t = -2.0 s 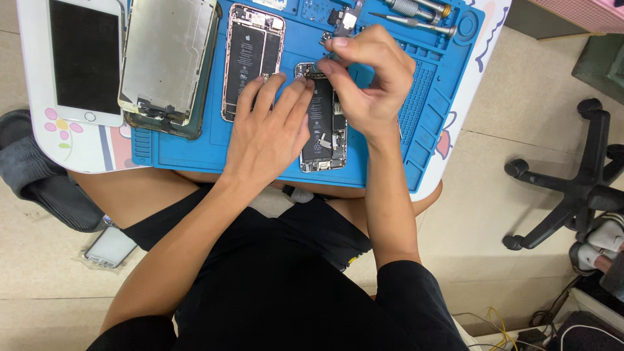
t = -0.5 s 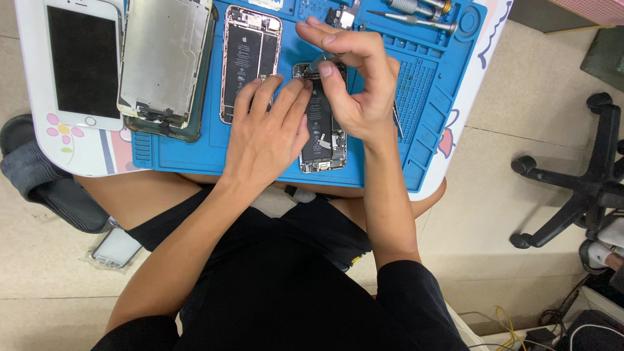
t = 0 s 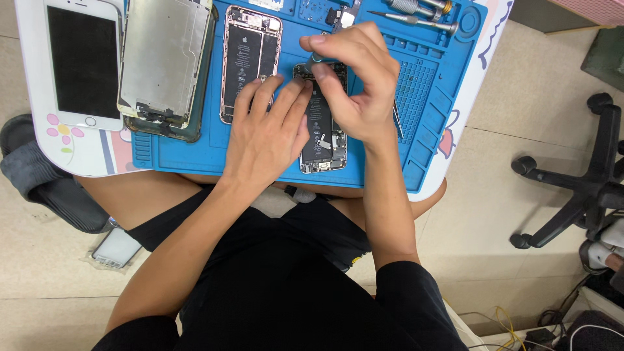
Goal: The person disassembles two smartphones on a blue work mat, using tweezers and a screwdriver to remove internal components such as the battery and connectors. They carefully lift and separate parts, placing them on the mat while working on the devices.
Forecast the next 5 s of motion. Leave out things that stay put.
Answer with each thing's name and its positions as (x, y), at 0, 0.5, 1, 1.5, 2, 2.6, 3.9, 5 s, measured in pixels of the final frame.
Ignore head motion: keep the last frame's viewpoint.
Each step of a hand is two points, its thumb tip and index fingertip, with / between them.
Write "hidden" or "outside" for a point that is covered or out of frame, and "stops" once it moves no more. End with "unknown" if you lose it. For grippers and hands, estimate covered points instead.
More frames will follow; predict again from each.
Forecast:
teal precision screwdriver: (315, 57) (317, 54) (321, 57) (323, 47) (329, 40) (326, 43) (378, 180) (352, 157)
right hand: (319, 60)/(313, 48) (312, 57)/(315, 45) (312, 60)/(320, 44) (312, 63)/(328, 25) (319, 59)/(341, 13) (315, 62)/(332, 22) (364, 167)/(366, 163) (354, 157)/(348, 146)

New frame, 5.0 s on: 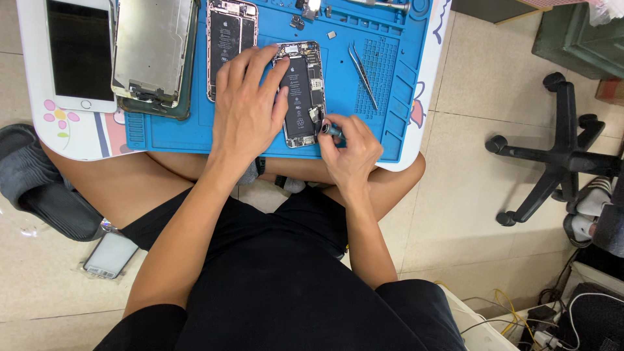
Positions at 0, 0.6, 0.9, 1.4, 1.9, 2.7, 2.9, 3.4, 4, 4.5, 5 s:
opened silver phone with exposed battery: (300, 95) (300, 93) (301, 93) (301, 93) (303, 93) (304, 89) (311, 100) (305, 120) (305, 104) (307, 102) (302, 103)
teal precision screwdriver: (331, 130) (336, 125) (338, 123) (327, 144) (331, 145) (341, 136) (357, 133) (346, 118) (332, 147) (334, 128) (325, 128)
left hand: (283, 86)/(286, 61) (282, 87)/(285, 62) (283, 86)/(285, 63) (285, 86)/(287, 65) (285, 87)/(286, 64) (282, 83)/(279, 59) (282, 85)/(281, 60) (293, 96)/(286, 75) (288, 90)/(283, 82) (291, 100)/(287, 99) (290, 89)/(283, 62)
right hand: (334, 130)/(327, 119) (328, 115)/(326, 113) (327, 115)/(328, 112) (329, 142)/(321, 113) (329, 129)/(320, 117) (311, 140)/(343, 107) (336, 145)/(355, 102) (352, 127)/(337, 98) (332, 132)/(325, 125) (334, 116)/(327, 101) (326, 116)/(318, 108)

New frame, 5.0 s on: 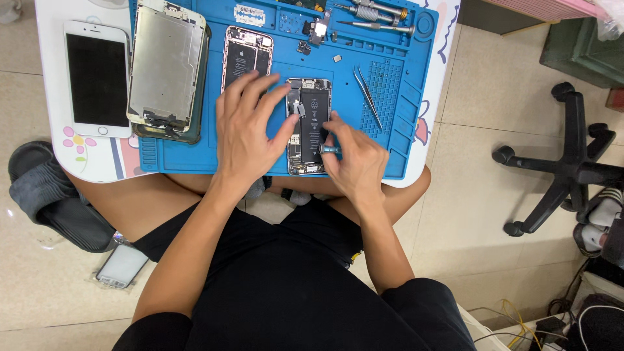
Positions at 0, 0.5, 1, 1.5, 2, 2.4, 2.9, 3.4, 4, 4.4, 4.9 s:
teal precision screwdriver: (331, 149) (400, 99) (364, 59) (344, 73) (334, 69) (329, 72) (335, 70) (322, 75) (318, 66) (320, 75) (321, 72)
left hand: (296, 113)/(289, 88) (303, 118)/(299, 87) stops
right hand: (331, 137)/(323, 130) (397, 102)/(399, 92) (362, 66)/(404, 41) (347, 80)/(366, 63) (334, 76)/(347, 58) (330, 77)/(341, 61) (325, 70)/(349, 58) (317, 81)/(326, 71) (317, 65)/(323, 52) (326, 68)/(330, 61) (321, 70)/(326, 61)

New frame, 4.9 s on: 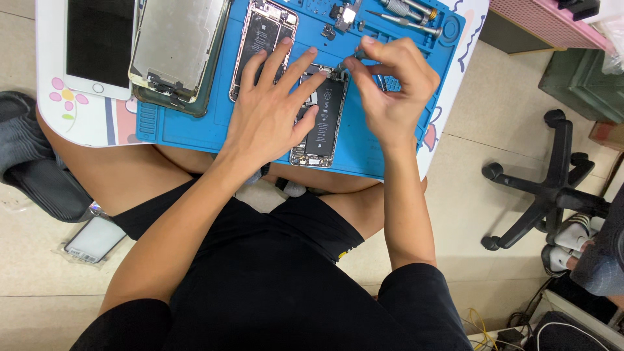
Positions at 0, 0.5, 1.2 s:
right hand: (351, 55)/(362, 46) (353, 56)/(371, 43) (364, 54)/(381, 40)

